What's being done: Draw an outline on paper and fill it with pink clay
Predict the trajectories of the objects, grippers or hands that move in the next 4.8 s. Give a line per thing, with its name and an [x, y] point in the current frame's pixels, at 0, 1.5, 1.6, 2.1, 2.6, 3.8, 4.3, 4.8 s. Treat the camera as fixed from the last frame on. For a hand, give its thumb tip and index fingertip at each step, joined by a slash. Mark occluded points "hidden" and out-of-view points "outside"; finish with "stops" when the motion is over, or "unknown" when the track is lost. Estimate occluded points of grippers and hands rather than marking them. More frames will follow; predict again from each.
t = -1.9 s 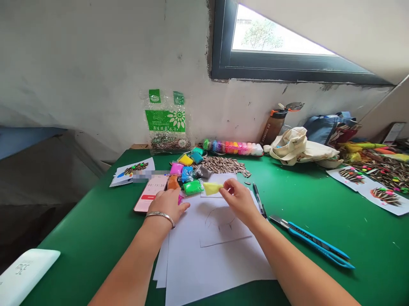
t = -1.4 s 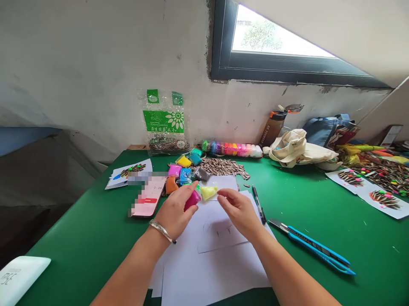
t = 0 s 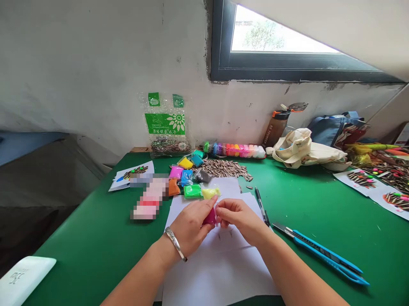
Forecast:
left hand: [211, 222]/[220, 198] [210, 222]/[219, 197] [210, 222]/[219, 197] [211, 223]/[218, 197] [210, 223]/[218, 198] [218, 227]/[217, 196] [221, 224]/[217, 198] [217, 216]/[217, 197]

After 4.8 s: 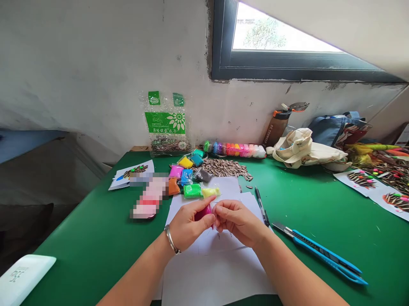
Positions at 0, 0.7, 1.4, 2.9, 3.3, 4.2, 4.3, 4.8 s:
magenta clay packet: [205, 213] [208, 219] [207, 218] [205, 218] [205, 213] [207, 204] stops
left hand: [216, 216]/[217, 197] [212, 212]/[218, 199] [216, 213]/[218, 201] [213, 210]/[215, 202] [213, 211]/[212, 198] [207, 214]/[210, 222] [208, 214]/[209, 222] [206, 211]/[207, 218]
right hand: [218, 208]/[216, 218] [216, 211]/[214, 217] [213, 216]/[215, 219] [212, 214]/[210, 224] [213, 212]/[216, 219] [214, 213]/[215, 222] [216, 213]/[217, 222] [216, 213]/[220, 220]

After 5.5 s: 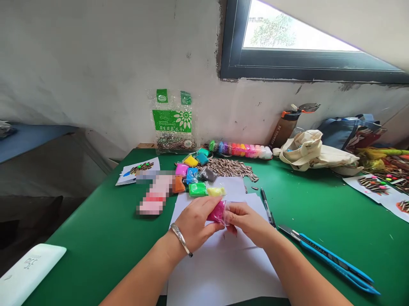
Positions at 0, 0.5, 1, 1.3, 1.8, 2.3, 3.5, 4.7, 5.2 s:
magenta clay packet: [217, 213] [218, 213] [216, 215] [213, 212] [212, 215] [213, 210] [208, 209] [212, 215] [213, 216]
left hand: [223, 225]/[223, 198] [221, 215]/[221, 215] [216, 215]/[215, 226] [221, 217]/[217, 228] [224, 208]/[221, 217] [222, 214]/[223, 205] [223, 214]/[217, 211] [219, 220]/[222, 217] [218, 219]/[219, 222]
right hand: [221, 212]/[225, 225] [223, 215]/[227, 225] [222, 220]/[213, 207] [223, 217]/[215, 209] [220, 216]/[214, 209] [223, 205]/[217, 205] [223, 222]/[222, 219] [225, 216]/[220, 220] [224, 221]/[220, 223]

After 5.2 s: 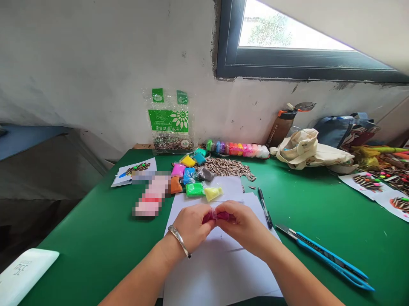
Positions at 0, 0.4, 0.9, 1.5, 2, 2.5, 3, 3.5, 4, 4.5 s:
magenta clay packet: [210, 217] [213, 218] [196, 202] [208, 212] [188, 196] [200, 207] [201, 197] stops
piece of magenta clay: [224, 216] [228, 217] [237, 202] [228, 213] hidden hidden hidden hidden hidden [216, 208]
left hand: [215, 220]/[216, 222] [220, 221]/[216, 231] [207, 194]/[204, 197] [211, 195]/[214, 208] [196, 187]/[193, 184] [209, 202]/[213, 191] [210, 196]/[223, 196] [202, 193]/[230, 190] [206, 194]/[232, 192] [219, 201]/[221, 204]
right hand: [221, 221]/[217, 223] [227, 222]/[223, 223] [235, 197]/[231, 192] [222, 216]/[208, 206] [236, 190]/[233, 189] [234, 189]/[235, 201] [226, 203]/[220, 192] [213, 215]/[220, 185] [206, 223]/[208, 189] [225, 202]/[218, 190]

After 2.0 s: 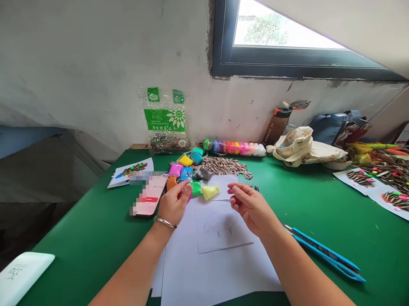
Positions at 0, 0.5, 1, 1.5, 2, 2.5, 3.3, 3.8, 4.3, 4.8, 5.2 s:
magenta clay packet: [185, 196] [195, 206] [196, 196] stops
piece of magenta clay: hidden hidden hidden hidden hidden [213, 207] [216, 207] [219, 207] [215, 212] [216, 215] [218, 213]
left hand: [193, 187]/[191, 183] [205, 201]/[210, 190] [207, 195]/[220, 194] [199, 193]/[227, 188] [202, 193]/[229, 191] [216, 200]/[218, 202] [224, 210]/[223, 210] [221, 206]/[221, 211] [219, 203]/[219, 216] [222, 209]/[219, 219] [224, 213]/[223, 219]
right hand: [232, 188]/[230, 188] [230, 188]/[232, 199] [223, 202]/[217, 191] [210, 213]/[216, 184] [203, 222]/[204, 188] [221, 200]/[214, 189] [218, 208]/[217, 210] [216, 208]/[219, 215] [218, 207]/[219, 218] [217, 210]/[219, 215] [219, 206]/[221, 214]

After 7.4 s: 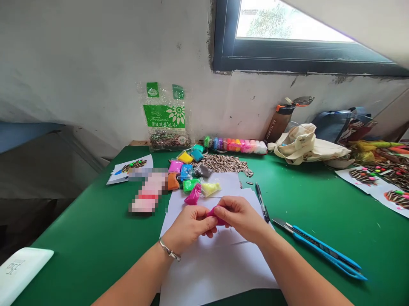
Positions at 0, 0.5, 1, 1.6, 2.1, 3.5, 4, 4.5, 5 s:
piece of magenta clay: [216, 216] [216, 213] [214, 210] [215, 213] [214, 210] [215, 208] [217, 208] [214, 213] [218, 215]
left hand: [222, 218]/[221, 226] [220, 216]/[218, 223] [216, 209]/[215, 219] [220, 215]/[217, 221] [215, 206]/[215, 217] [216, 209]/[214, 214] [214, 206]/[215, 213] [214, 207]/[210, 220] [218, 212]/[214, 216]
right hand: [214, 208]/[219, 218] [214, 208]/[221, 217] [213, 215]/[216, 222] [216, 208]/[219, 218] [213, 216]/[213, 222] [218, 204]/[216, 208] [219, 202]/[221, 211] [216, 203]/[213, 212] [218, 201]/[218, 214]

